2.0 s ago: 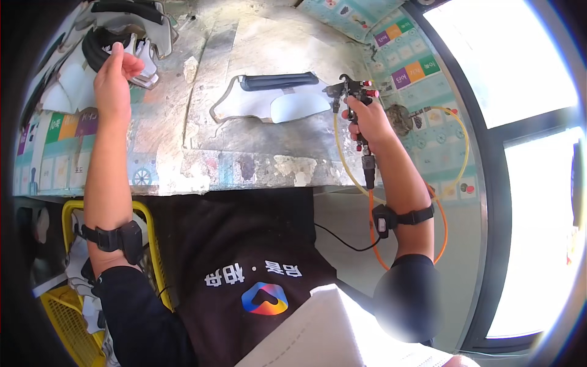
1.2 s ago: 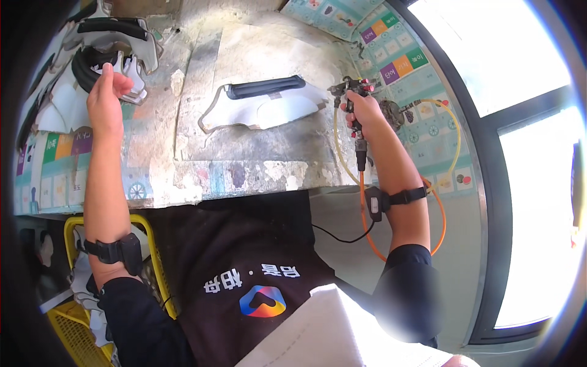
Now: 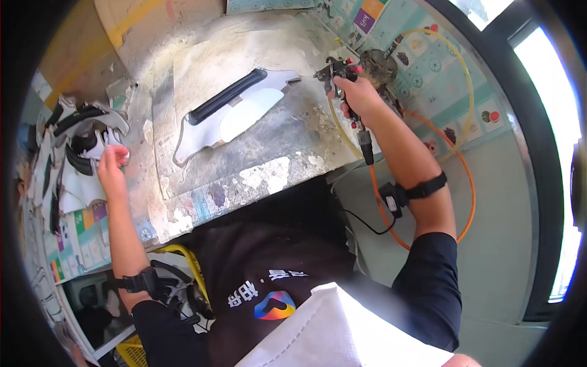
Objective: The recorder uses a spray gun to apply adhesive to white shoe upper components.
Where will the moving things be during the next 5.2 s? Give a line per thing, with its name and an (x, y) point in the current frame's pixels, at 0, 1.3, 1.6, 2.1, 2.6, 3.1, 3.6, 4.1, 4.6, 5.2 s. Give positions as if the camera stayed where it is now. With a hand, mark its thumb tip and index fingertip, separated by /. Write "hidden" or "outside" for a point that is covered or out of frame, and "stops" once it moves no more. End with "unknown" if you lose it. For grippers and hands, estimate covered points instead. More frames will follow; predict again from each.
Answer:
black spray gun with red knobs: (341, 74) (332, 65) (318, 57) (284, 71) (247, 105) (306, 76) (280, 108) (271, 121) (308, 84) (306, 65)
left hand: (108, 146)/(121, 150) (126, 126)/(135, 125) (126, 125)/(135, 125) (129, 124)/(137, 122) (133, 122)/(139, 122) stops
right hand: (336, 78)/(335, 93) (330, 73)/(335, 87) (317, 63)/(325, 80) (285, 82)/(299, 98) (254, 120)/(268, 134) (307, 91)/(317, 105) (286, 131)/(297, 140) (279, 145)/(289, 157) (310, 102)/(318, 118) (306, 76)/(313, 92)

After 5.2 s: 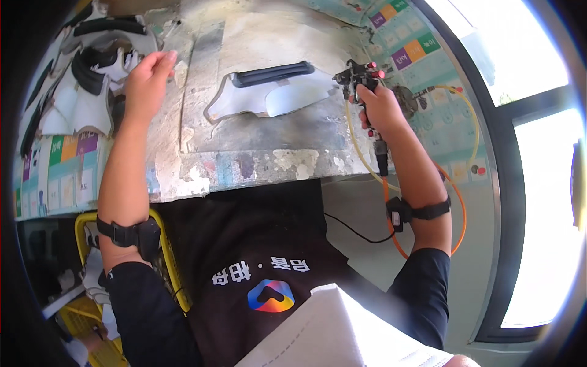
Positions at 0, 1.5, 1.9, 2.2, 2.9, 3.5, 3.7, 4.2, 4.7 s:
black spray gun with red knobs: (360, 79) (359, 145) (354, 160) (364, 158) (334, 172) (337, 158) (355, 147) (332, 181) (335, 178)
white shoe upper with black collar: (271, 93) (270, 89) (265, 86) (304, 69) (240, 123) stops
left hand: (173, 54)/(172, 60) (253, 67)/(254, 59) (264, 71)/(261, 64) (295, 54)/(295, 45) (232, 106)/(242, 96) (231, 105)/(239, 96) (233, 107)/(242, 98) (233, 106)/(242, 97) (228, 108)/(235, 97)
right hand: (358, 88)/(356, 103) (353, 166)/(347, 159) (346, 177)/(349, 160) (358, 174)/(352, 163) (333, 195)/(325, 183) (335, 181)/(328, 176) (344, 169)/(338, 172) (334, 204)/(326, 194) (336, 204)/(328, 193)

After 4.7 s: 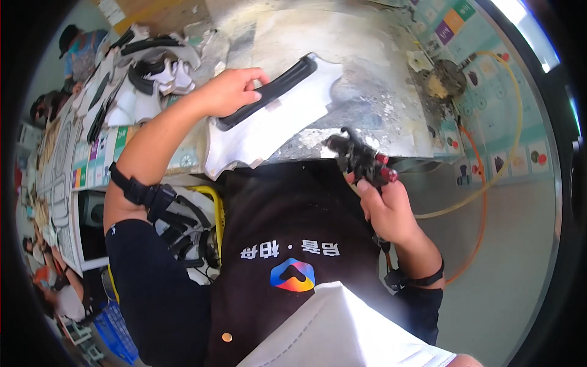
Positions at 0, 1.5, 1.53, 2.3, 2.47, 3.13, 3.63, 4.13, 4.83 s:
black spray gun with red knobs: (360, 158) (402, 109) (401, 108) (398, 108) (398, 111) (396, 108) (397, 109) (398, 108) (403, 108)
white shoe upper with black collar: (273, 110) (102, 125) stops
white shoe upper with black collar: hidden hidden hidden hidden hidden (185, 93) (172, 92) (223, 61) (342, 82)
stack of white shoe uppers: (147, 88) (147, 88) (147, 88) (156, 76) (153, 75) (178, 118) (166, 121) stops
left hand: (256, 97)/(263, 87) (92, 150)/(93, 149) (104, 147)/(101, 142) (159, 95)/(156, 70) (148, 91)/(148, 80) (199, 104)/(187, 76) (164, 102)/(150, 89) (199, 40)/(200, 47) (295, 104)/(299, 90)
right hand: (360, 186)/(356, 175) (407, 125)/(410, 103) (407, 125)/(409, 103) (405, 131)/(410, 108) (404, 131)/(408, 107) (402, 129)/(407, 105) (403, 129)/(408, 106) (401, 128)/(407, 106) (406, 128)/(415, 109)

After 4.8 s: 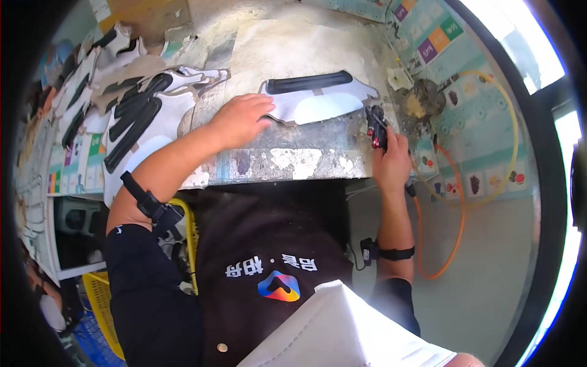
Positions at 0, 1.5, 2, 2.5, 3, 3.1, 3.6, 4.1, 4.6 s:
black spray gun with red knobs: (377, 127) (310, 79) (299, 101) (295, 112) (322, 95) (328, 95) (372, 93) (404, 97) (400, 90)
left hand: (267, 121)/(273, 107) (174, 72)/(177, 68) (177, 72)/(181, 69) stops
right hand: (380, 147)/(389, 128) (315, 106)/(322, 96) (307, 123)/(308, 127) (303, 140)/(302, 140) (324, 123)/(326, 121) (330, 120)/(331, 120) (368, 116)/(369, 117) (397, 114)/(396, 117) (394, 103)/(391, 107)

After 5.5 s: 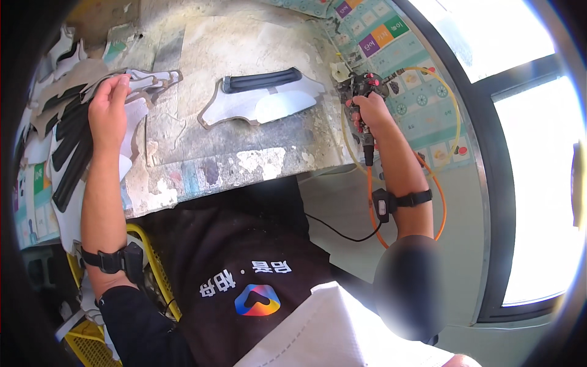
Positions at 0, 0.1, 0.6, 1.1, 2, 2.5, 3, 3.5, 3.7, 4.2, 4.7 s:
black spray gun with red knobs: (360, 88) (358, 87) (343, 77) (335, 72) (317, 102) (334, 104) (349, 109) (340, 117) (356, 108) (352, 89) (305, 105)
right hand: (353, 99)/(352, 103) (351, 98)/(349, 102) (337, 89)/(333, 93) (333, 89)/(330, 95) (317, 126)/(316, 135) (335, 128)/(332, 136) (347, 131)/(343, 140) (337, 139)/(333, 146) (353, 127)/(349, 134) (344, 105)/(344, 110) (311, 125)/(308, 136)

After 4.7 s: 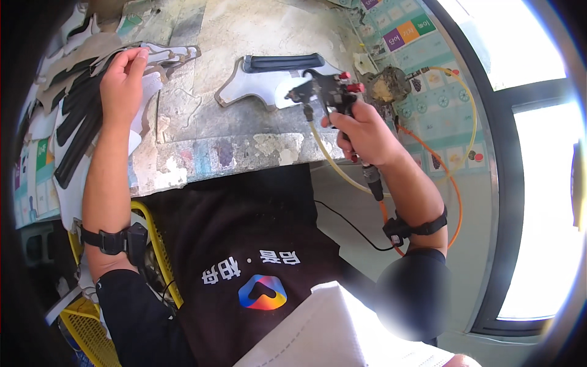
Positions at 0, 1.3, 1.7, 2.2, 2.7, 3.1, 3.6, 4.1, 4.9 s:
black spray gun with red knobs: (330, 93) (360, 113) (391, 125) (362, 140) (331, 119) (338, 109) (332, 131) (359, 96) (348, 103)
white shoe upper with black collar: (277, 81) (289, 81) (290, 78) (232, 111) (223, 106) (224, 106) (225, 105) (226, 107) (164, 155)
left hand: (144, 53)/(145, 51) (265, 50)/(263, 47) (281, 55)/(279, 52) (211, 88)/(213, 84) (199, 94)/(213, 82) (200, 94)/(214, 82) (197, 93)/(212, 82) (200, 95)/(207, 83) (127, 155)/(130, 145)
right hand: (335, 114)/(330, 125) (355, 131)/(347, 129) (384, 146)/(377, 139) (361, 166)/(350, 158) (331, 145)/(330, 143) (333, 133)/(328, 133) (337, 154)/(337, 155) (362, 116)/(367, 93) (351, 119)/(355, 100)

